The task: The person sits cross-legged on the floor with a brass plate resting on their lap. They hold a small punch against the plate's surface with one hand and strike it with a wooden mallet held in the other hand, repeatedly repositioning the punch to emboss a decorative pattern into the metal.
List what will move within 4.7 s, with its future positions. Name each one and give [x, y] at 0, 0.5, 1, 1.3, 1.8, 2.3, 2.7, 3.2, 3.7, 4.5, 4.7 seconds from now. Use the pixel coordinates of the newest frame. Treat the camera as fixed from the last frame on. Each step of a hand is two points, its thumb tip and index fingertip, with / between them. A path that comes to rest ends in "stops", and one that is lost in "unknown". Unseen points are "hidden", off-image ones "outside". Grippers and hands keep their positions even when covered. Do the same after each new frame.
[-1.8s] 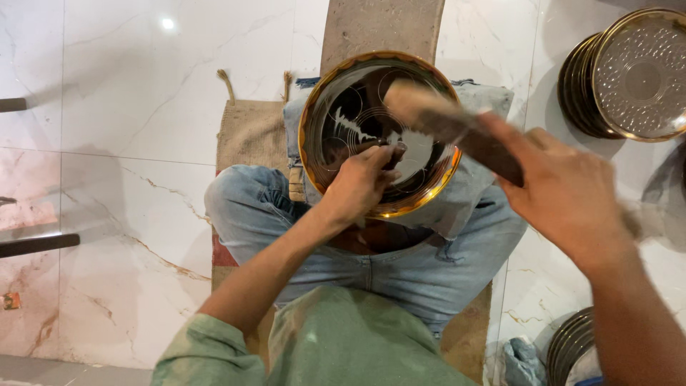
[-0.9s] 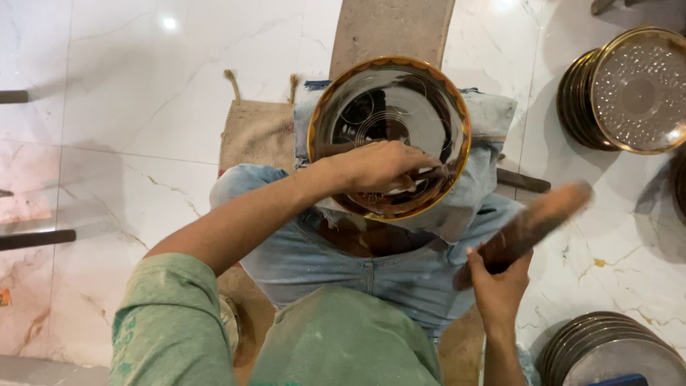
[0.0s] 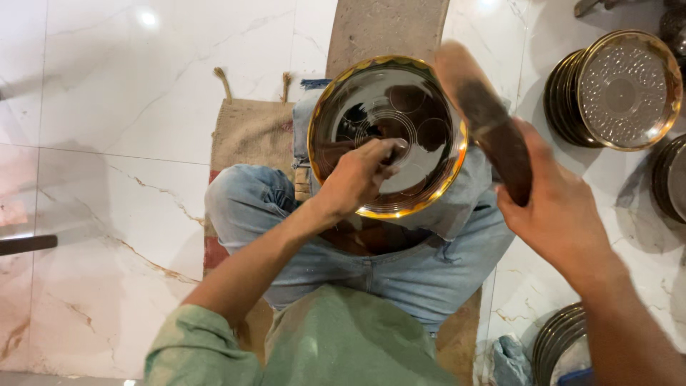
wooden mallet: [498, 139] [511, 171] [451, 133] [476, 141] [515, 194] [503, 198] [503, 235] [494, 207] [508, 160] [401, 110] [428, 130]
small metal punch: [393, 152] [352, 167] [350, 168] [368, 152] [405, 157] [393, 141] [429, 172] [421, 157] [363, 152] [346, 164] [353, 156]
left hand: [394, 170]/[401, 143] [370, 168]/[357, 161] [370, 165]/[358, 162] [380, 163]/[370, 151] [403, 175]/[413, 152] [402, 157]/[404, 131] [408, 186]/[437, 169] [409, 173]/[430, 152] [376, 159]/[364, 152] [365, 157]/[354, 159] [371, 156]/[361, 157]
right hand: [506, 204]/[504, 135] [495, 176]/[425, 130] [473, 152]/[421, 97] [482, 161]/[449, 97] [502, 207]/[515, 154] [498, 238]/[530, 189] [472, 258]/[530, 229] [489, 223]/[525, 179] [481, 158]/[419, 105] [445, 147]/[404, 81] [469, 149]/[404, 101]

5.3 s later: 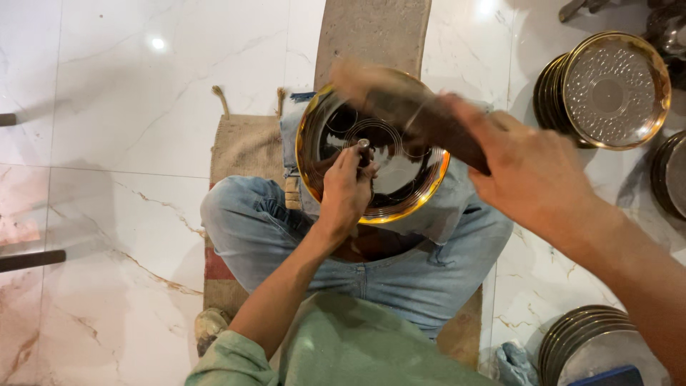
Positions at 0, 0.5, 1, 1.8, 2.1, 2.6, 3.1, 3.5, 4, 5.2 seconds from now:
wooden mallet: [450, 131] [483, 165] [485, 158] [481, 168] [496, 197] [509, 189] [469, 219] [462, 234] [459, 193] [509, 228]
small metal punch: [363, 152] [312, 136] [333, 167] [385, 163] [387, 169] [402, 178] [405, 187] [406, 195] [339, 138] [425, 180]
left hand: [374, 165]/[367, 150] [338, 136]/[327, 128] [352, 167]/[337, 156] [389, 179]/[389, 152] [392, 186]/[398, 159] [393, 197]/[410, 169] [393, 204]/[414, 181] [391, 210]/[411, 194] [359, 150]/[348, 125] [404, 190]/[437, 174]
right hand: [479, 171]/[448, 92] [474, 204]/[497, 148] [458, 188]/[506, 151] [480, 194]/[489, 130] [486, 209]/[484, 147] [475, 224]/[499, 173] [465, 240]/[490, 198] [455, 257]/[490, 222] [425, 215]/[472, 183] [465, 244]/[508, 218]

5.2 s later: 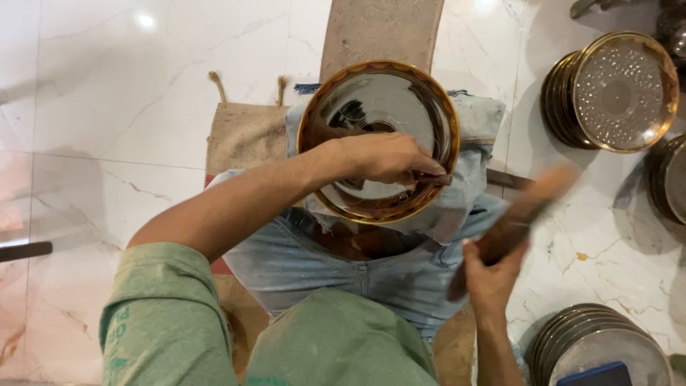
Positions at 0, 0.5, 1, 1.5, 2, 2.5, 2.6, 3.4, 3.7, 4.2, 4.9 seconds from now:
wooden mallet: [512, 228] [516, 190] [522, 179] [591, 133] [483, 234] [511, 188] [506, 163] [493, 178] [528, 123] [515, 197] [495, 197]
small metal punch: [431, 178] [417, 157] [372, 153] [411, 149] [428, 187] [408, 157] [400, 154] [364, 153] [395, 148] [419, 165] [407, 164]
left hand: [409, 188]/[444, 173] [405, 176]/[425, 153] [381, 161]/[374, 142] [405, 170]/[419, 140] [407, 193]/[438, 184] [398, 176]/[420, 151] [393, 171]/[406, 149] [384, 161]/[372, 141] [399, 167]/[400, 135] [408, 184]/[430, 161] [401, 184]/[421, 160]
right hand: [467, 243]/[512, 218] [489, 216]/[521, 168] [497, 175]/[454, 115] [524, 181]/[595, 137] [465, 251]/[501, 224] [483, 225]/[513, 174] [491, 191]/[530, 129] [478, 178]/[452, 125] [475, 167]/[545, 114] [490, 220]/[520, 184] [484, 223]/[524, 174]

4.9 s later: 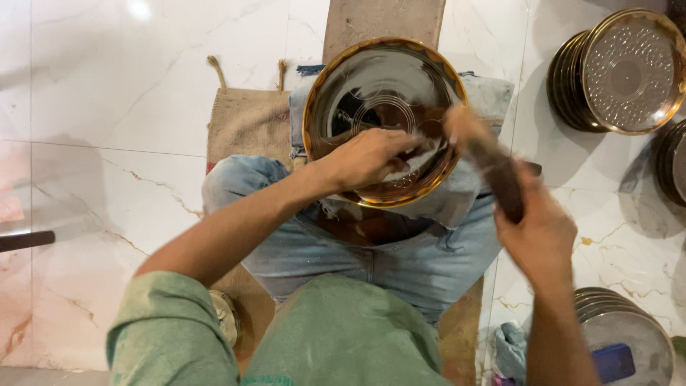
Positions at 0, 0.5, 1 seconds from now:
wooden mallet: [502, 180] [517, 156] [574, 112]
small metal punch: [413, 148] [372, 148] [408, 141]
left hand: [406, 168]/[427, 143] [385, 156]/[373, 143] [408, 162]/[416, 129]
right hand: [490, 207]/[531, 157] [498, 164]/[454, 103] [508, 159]/[585, 107]

